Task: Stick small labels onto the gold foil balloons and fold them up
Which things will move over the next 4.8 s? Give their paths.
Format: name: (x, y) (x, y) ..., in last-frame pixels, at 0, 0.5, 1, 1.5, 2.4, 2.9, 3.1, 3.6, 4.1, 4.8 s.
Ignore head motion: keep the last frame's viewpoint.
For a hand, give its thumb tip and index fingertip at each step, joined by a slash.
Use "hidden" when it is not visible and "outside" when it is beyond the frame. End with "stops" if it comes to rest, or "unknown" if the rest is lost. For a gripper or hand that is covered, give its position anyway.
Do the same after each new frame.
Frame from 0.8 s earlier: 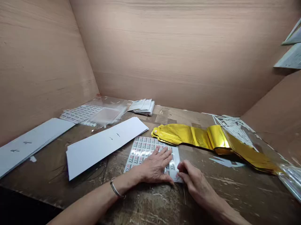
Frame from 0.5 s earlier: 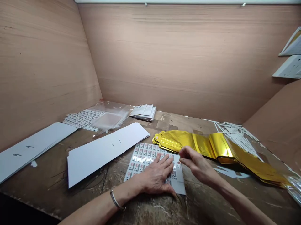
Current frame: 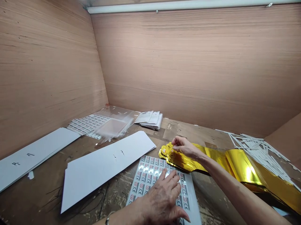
gold foil balloon: (200, 154) (200, 154) (200, 154) (203, 154) (203, 154) (199, 154) (198, 154) (200, 156) (200, 156) (248, 156)
left hand: outside/(184, 188) (190, 221)/(182, 188) (181, 182)/(175, 165) (177, 180)/(177, 163) (176, 180)/(177, 163) (177, 181)/(177, 163) (176, 180)/(177, 162) (163, 156)/(167, 152) (162, 155)/(166, 156) (173, 185)/(174, 183)
right hand: (174, 149)/(173, 145) (172, 149)/(172, 147) (172, 149)/(171, 148) (172, 149)/(173, 147) (172, 151)/(171, 148) (173, 152)/(171, 149) (173, 151)/(171, 150) (170, 161)/(171, 157) (175, 157)/(176, 161) (281, 166)/(289, 170)

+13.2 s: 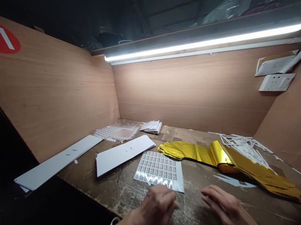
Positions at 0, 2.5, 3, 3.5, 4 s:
small CE label: hidden (178, 173) (178, 173) (177, 174) (179, 154)
left hand: (179, 198)/(176, 202) (165, 194)/(171, 185) (175, 198)/(180, 173) (175, 198)/(180, 173) (175, 182)/(177, 167)
right hand: (206, 193)/(201, 193) (189, 172)/(185, 167) (180, 173)/(175, 168) (177, 170)/(174, 170) (176, 149)/(176, 149)

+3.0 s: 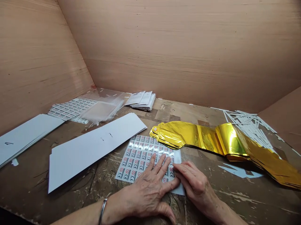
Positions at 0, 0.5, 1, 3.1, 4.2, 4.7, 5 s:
gold foil balloon: (190, 134) (190, 134) (190, 134) (191, 134) (193, 135) (206, 125) (222, 136)
gold foil balloon: hidden hidden hidden hidden hidden (175, 133) (191, 135)
small CE label: (172, 161) (171, 163) (177, 142) hidden hidden hidden hidden
left hand: outside/(180, 178) outside/(180, 178) (176, 205)/(178, 171) (155, 125)/(154, 123) (161, 124)/(158, 128) (157, 131)/(155, 129) (158, 131)/(156, 128)
right hand: (180, 175)/(173, 169) (175, 168)/(170, 167) (177, 143)/(176, 142) (163, 135)/(161, 137) (163, 131)/(167, 133) (220, 114)/(218, 120) unknown

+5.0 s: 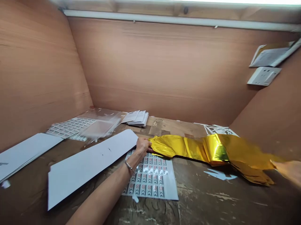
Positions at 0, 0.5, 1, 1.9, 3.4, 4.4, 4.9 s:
gold foil balloon: (203, 145) (235, 164) stops
gold foil balloon: (179, 146) (178, 147) (173, 147) (172, 142) (173, 145) (179, 147) (175, 143)
small CE label: hidden hidden (159, 186) (162, 158) hidden hidden hidden

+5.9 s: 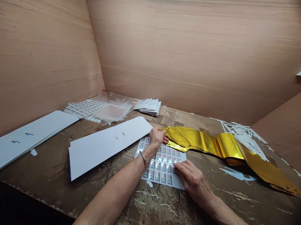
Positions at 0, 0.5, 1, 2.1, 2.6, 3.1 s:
small CE label: (174, 168) (174, 168) (175, 133) (169, 130) hidden hidden
right hand: (179, 170)/(173, 167) (178, 172)/(176, 174) (175, 133)/(177, 132) (172, 130)/(171, 130) (169, 132)/(168, 134) (173, 136)/(171, 139)

